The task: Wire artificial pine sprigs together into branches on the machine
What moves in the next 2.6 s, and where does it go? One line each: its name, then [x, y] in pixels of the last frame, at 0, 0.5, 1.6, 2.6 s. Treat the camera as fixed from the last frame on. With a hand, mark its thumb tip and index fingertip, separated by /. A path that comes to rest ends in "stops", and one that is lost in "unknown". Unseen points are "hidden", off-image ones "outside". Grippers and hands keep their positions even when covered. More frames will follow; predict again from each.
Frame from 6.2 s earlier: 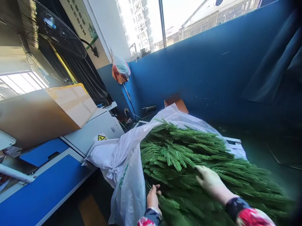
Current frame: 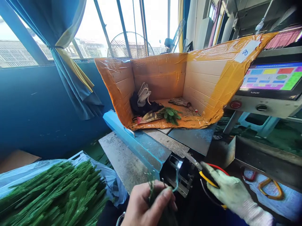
red and yellow handled scissors: [204, 171] [190, 139] stops
bunch of artificial pine sprigs: [159, 207] outside outside outside
left hand: [171, 186]/[173, 202] [111, 182]/[112, 194] outside outside
right hand: [209, 181]/[203, 164] [147, 164]/[144, 144] unknown

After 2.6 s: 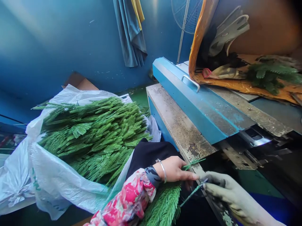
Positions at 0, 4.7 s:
bunch of artificial pine sprigs: [165, 202] outside
left hand: [200, 178]/[192, 183] [207, 209]/[204, 209]
right hand: [202, 187]/[202, 190] [218, 221]/outside

